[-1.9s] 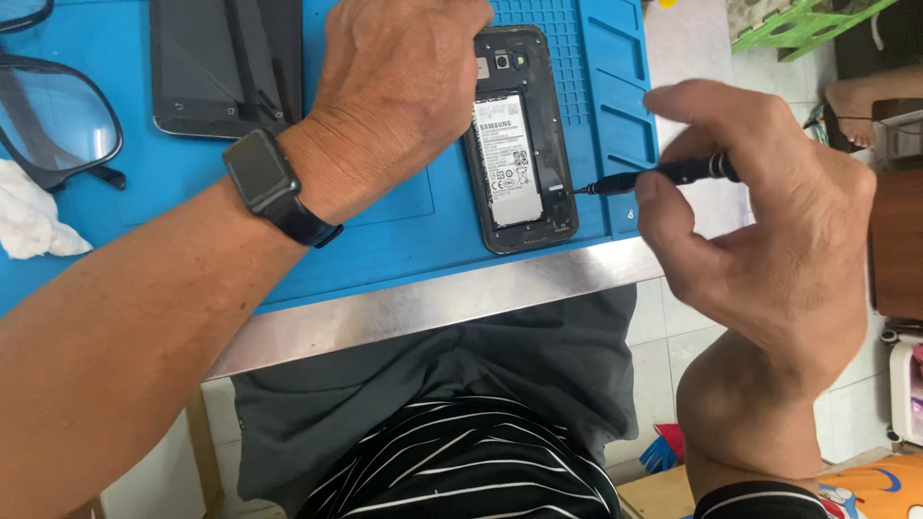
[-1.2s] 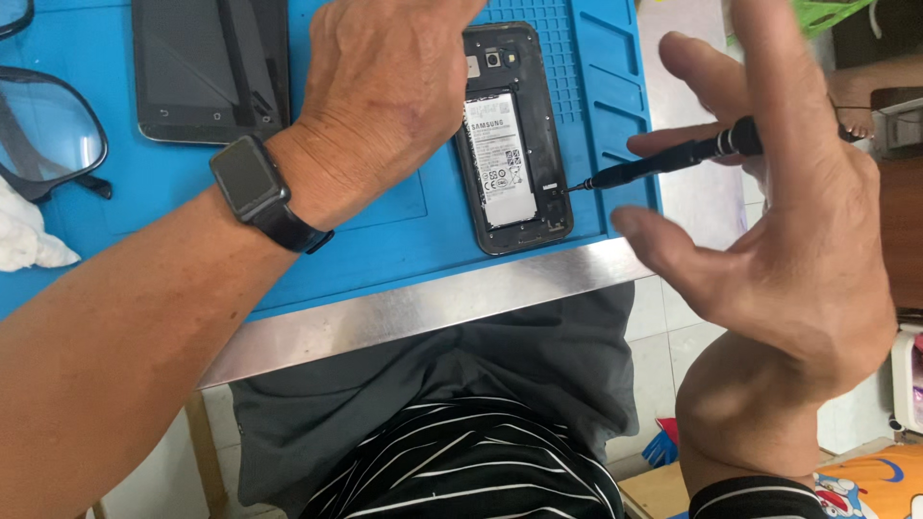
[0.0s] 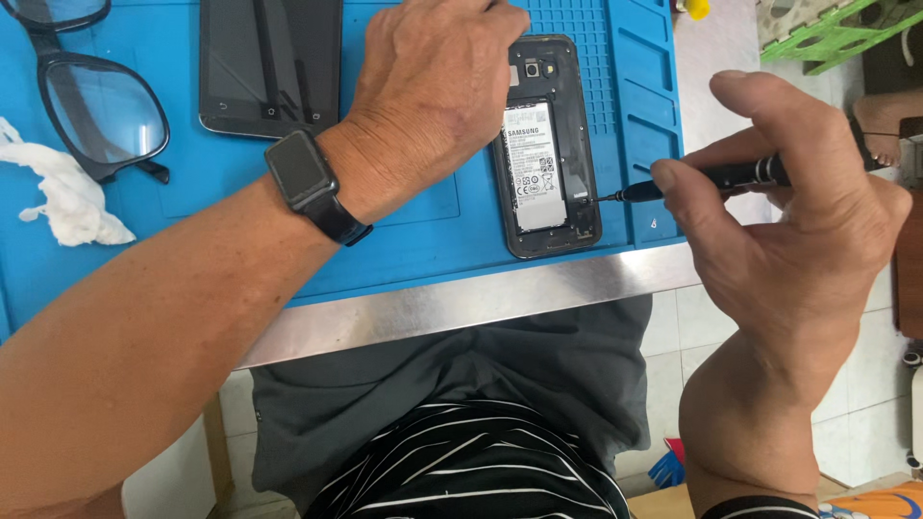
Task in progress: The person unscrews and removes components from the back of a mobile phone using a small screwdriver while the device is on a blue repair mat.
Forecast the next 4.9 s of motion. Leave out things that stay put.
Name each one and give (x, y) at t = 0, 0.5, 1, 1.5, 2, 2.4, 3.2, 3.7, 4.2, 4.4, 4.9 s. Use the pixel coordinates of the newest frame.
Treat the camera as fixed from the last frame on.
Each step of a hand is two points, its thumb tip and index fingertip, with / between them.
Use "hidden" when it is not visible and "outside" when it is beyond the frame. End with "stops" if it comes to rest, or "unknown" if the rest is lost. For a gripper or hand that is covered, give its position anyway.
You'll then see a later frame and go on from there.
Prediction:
small black screwdriver: (699, 180) (696, 177) (797, 103) (716, 82) (705, 85) (704, 87) (680, 100) (672, 73) (656, 87) (656, 75) (672, 71)
left hand: (496, 43)/(506, 49) (491, 40)/(492, 56) (495, 37)/(512, 27) (488, 40)/(510, 31) (494, 46)/(512, 26) (494, 40)/(511, 26) (480, 34)/(504, 40) (483, 43)/(504, 50) (474, 41)/(489, 61) (494, 49)/(494, 61) (500, 51)/(505, 54)
right hand: (669, 150)/(730, 92) (662, 143)/(720, 97) (831, 53)/outside (748, 28)/outside (736, 33)/outside (730, 37)/outside (695, 86)/(671, 42) (644, 44)/outside (643, 76)/(610, 11) (628, 57)/outside (634, 44)/(680, 30)

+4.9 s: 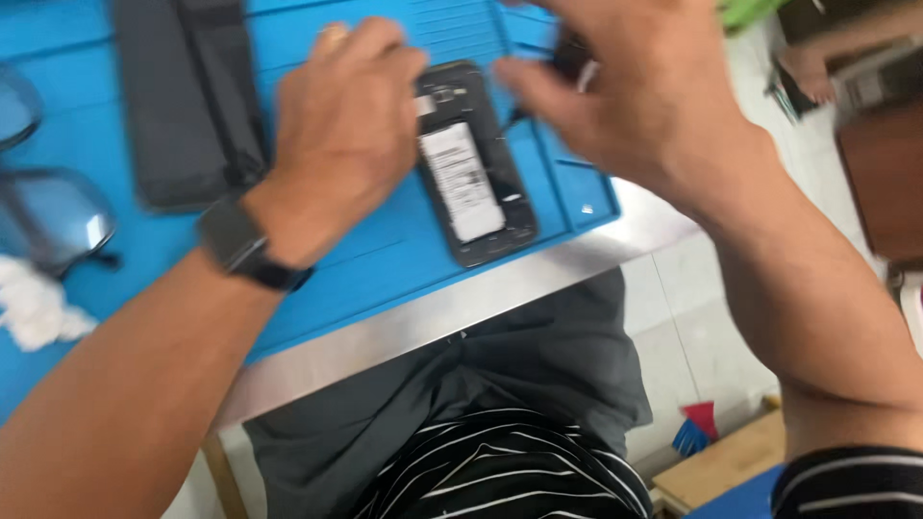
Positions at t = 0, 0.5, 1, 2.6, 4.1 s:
small black screwdriver: (551, 81) (557, 78) (536, 89) (535, 90) (527, 93)
left hand: (407, 90)/(414, 92) (396, 75)/(417, 64) (388, 86)/(407, 90) (395, 76)/(415, 71) (399, 87)/(409, 95)
right hand: (514, 64)/(545, 47) (549, 71)/outside (548, 90)/(488, 18) (538, 73)/(511, 32) (532, 76)/(498, 39)

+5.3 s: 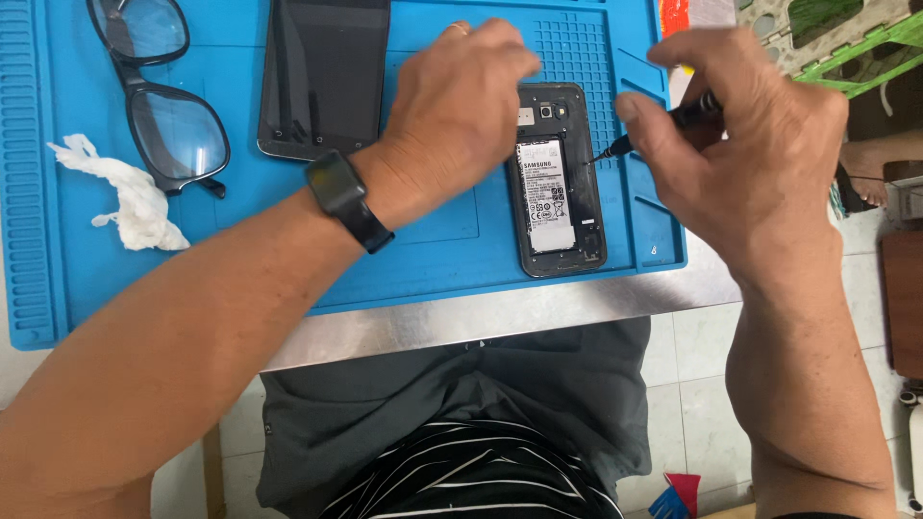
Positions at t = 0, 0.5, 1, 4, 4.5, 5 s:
small black screwdriver: (656, 131) (665, 132) (661, 141) hidden hidden (748, 22)
left hand: (501, 84)/(528, 71) (473, 51)/(515, 51) (504, 110)/(512, 111) (503, 120)/(519, 89) (534, 84)/(548, 73) (538, 104)/(547, 84)
right hand: (640, 92)/(661, 64) (688, 135)/(665, 65) (663, 133)/(655, 84) unknown

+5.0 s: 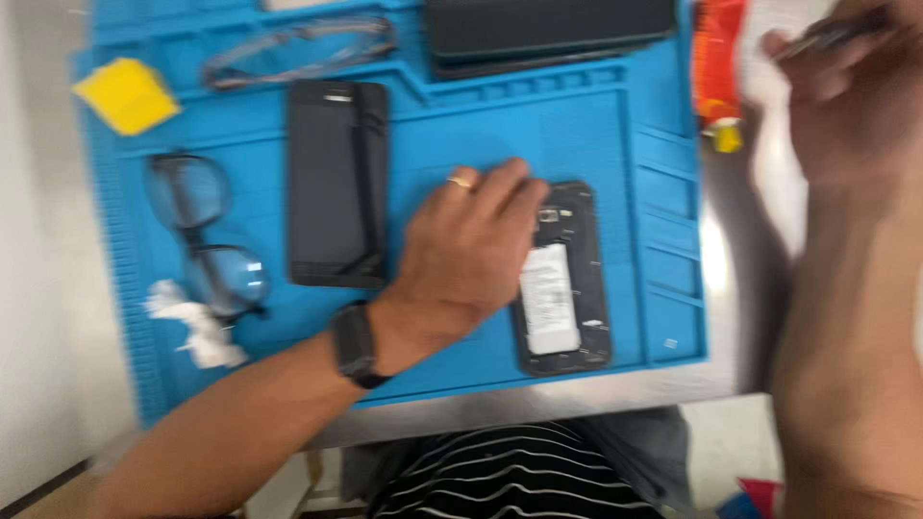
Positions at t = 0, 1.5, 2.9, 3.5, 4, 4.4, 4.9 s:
small black screwdriver: (836, 35) (671, 190) (660, 174) (653, 161) (654, 167) (655, 166) (644, 177)
left hand: (532, 209)/(542, 187) (536, 203)/(542, 180) (647, 421)/(641, 396) (645, 405)/(629, 393) (643, 411)/(626, 398) (639, 413)/(619, 401) (639, 413)/(626, 397)
right hand: (873, 22)/(850, 45) (681, 150)/(657, 148) (670, 152)/(638, 104) (609, 153)/(613, 102) (647, 157)/(640, 91) (628, 135)/(632, 91) (619, 165)/(612, 113)

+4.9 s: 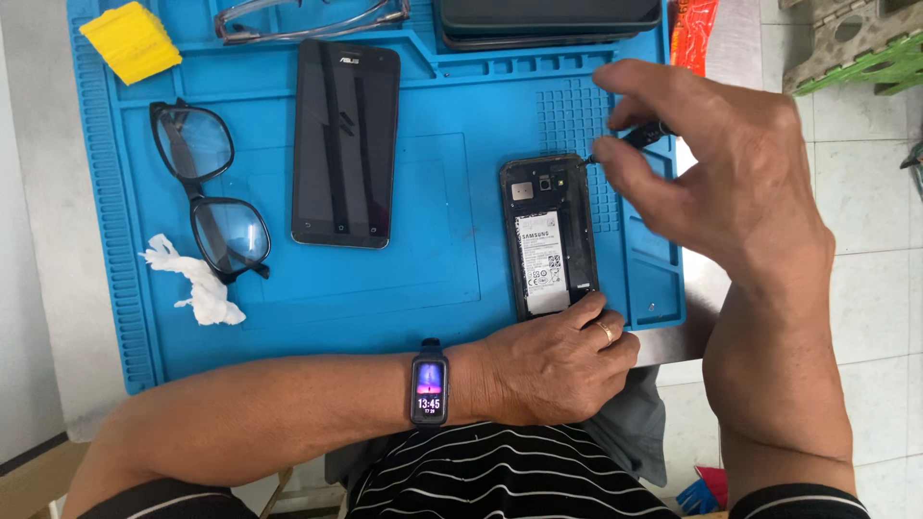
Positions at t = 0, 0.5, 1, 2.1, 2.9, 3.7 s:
small black screwdriver: (635, 140) (625, 148) (639, 142) (628, 142) (602, 155) (595, 160)
right hand: (611, 131)/(610, 78) (638, 146)/(588, 111) (626, 134)/(620, 73) (634, 122)/(617, 71) (586, 123)/(588, 101) (579, 131)/(578, 113)

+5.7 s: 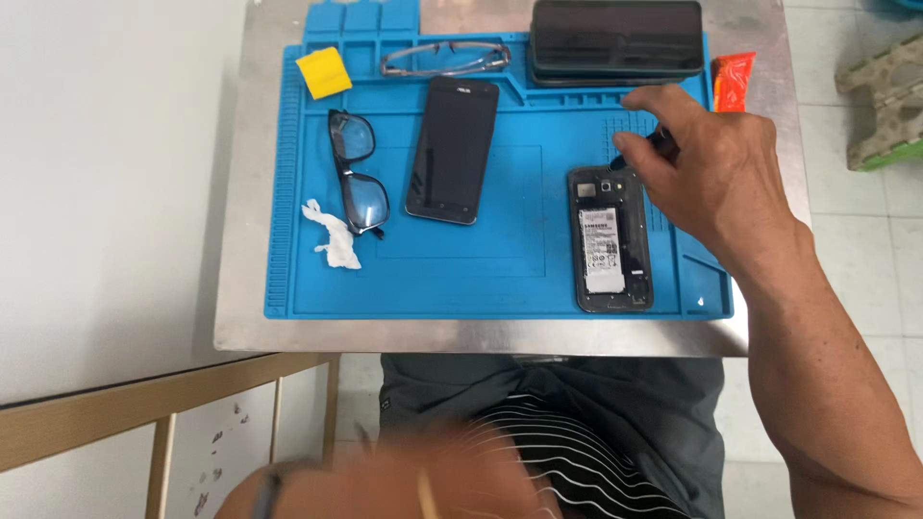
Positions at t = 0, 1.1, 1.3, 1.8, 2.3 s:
small black screwdriver: (649, 146) (707, 301) (718, 331) (713, 365) (707, 404)
clear-framed eyeglasses: (444, 59) (550, 337) (548, 372) (594, 409) (595, 434)
left hand: outside (477, 343)/(509, 316) (491, 359)/(514, 363) (509, 457)/(509, 433) (510, 473)/(507, 455)
right hand: (631, 136)/(628, 93) (584, 342)/(590, 293) (586, 374)/(588, 345) (627, 419)/(634, 378) (655, 438)/(622, 420)

